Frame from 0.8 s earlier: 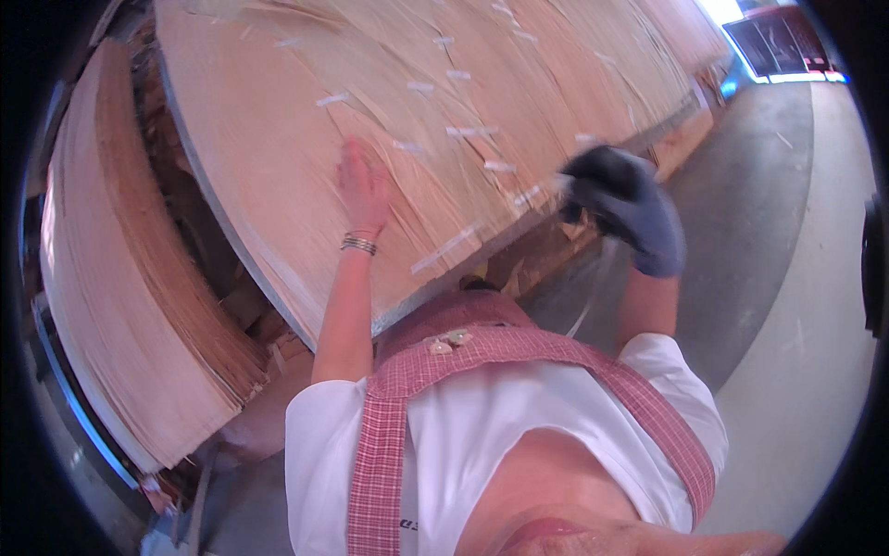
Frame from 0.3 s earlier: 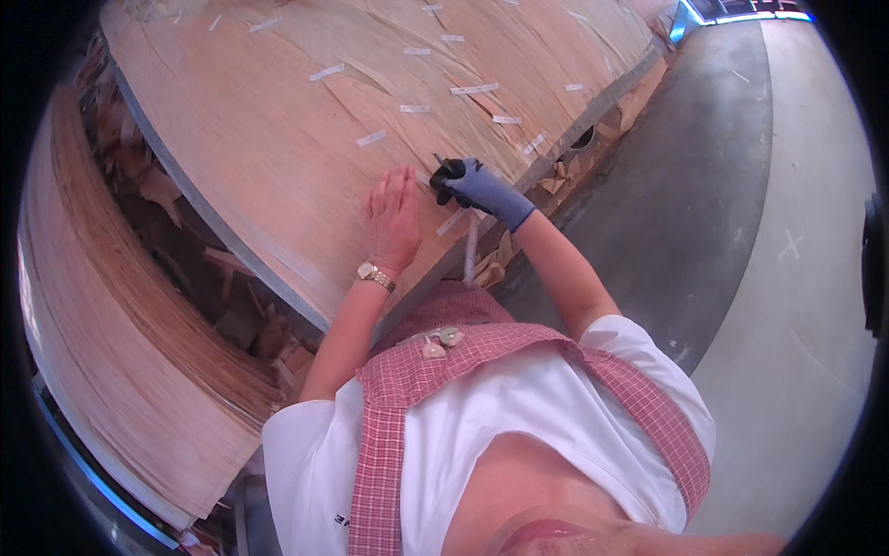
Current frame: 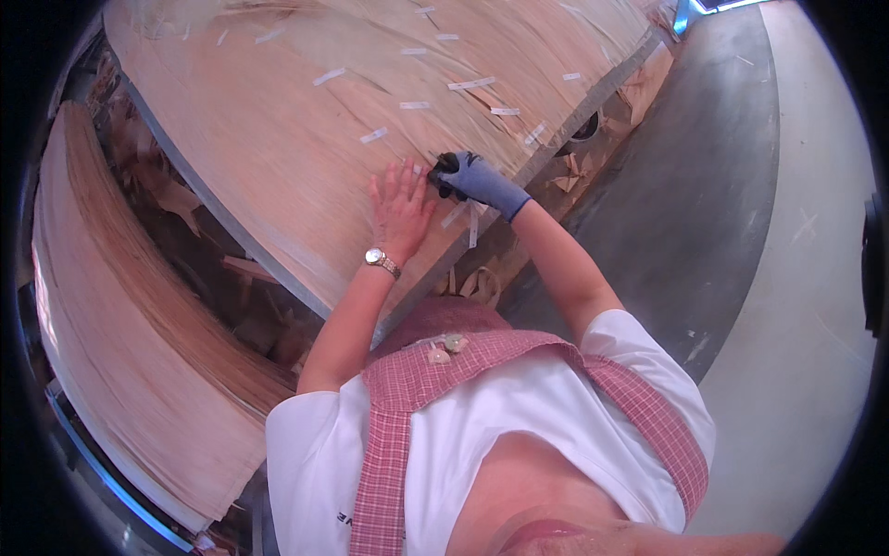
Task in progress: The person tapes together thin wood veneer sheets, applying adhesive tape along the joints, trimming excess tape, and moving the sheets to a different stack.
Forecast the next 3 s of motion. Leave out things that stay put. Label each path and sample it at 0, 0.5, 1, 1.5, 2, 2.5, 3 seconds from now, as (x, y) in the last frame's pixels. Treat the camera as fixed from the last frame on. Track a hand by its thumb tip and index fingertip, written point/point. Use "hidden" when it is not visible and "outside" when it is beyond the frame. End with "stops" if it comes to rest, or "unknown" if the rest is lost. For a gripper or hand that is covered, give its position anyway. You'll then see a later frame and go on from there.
large taped wood veneer sheet: (326, 49) (326, 49) (326, 49) (309, 7) outside outside outside
long white tape strip: (474, 227) (317, 261) (190, 295) (166, 298) (129, 278) (130, 250) (125, 244)
small trimming knife: (433, 165) (432, 241) (331, 260) hidden hidden hidden hidden
bunch of veneer scrap strips: hidden hidden hidden hidden (527, 106) (527, 106) (402, 116)
left hand: (430, 200)/(427, 166) (425, 198)/(427, 166) (272, 154)/(270, 129) (316, 183)/(321, 166) (277, 40)/(279, 40) outside outside
right hand: (436, 176)/(441, 180) (428, 259)/(433, 251) (309, 285)/(333, 262) (323, 295)/(323, 267) (438, 119)/(466, 91) (518, 92)/(556, 88) (374, 223)/(394, 200)

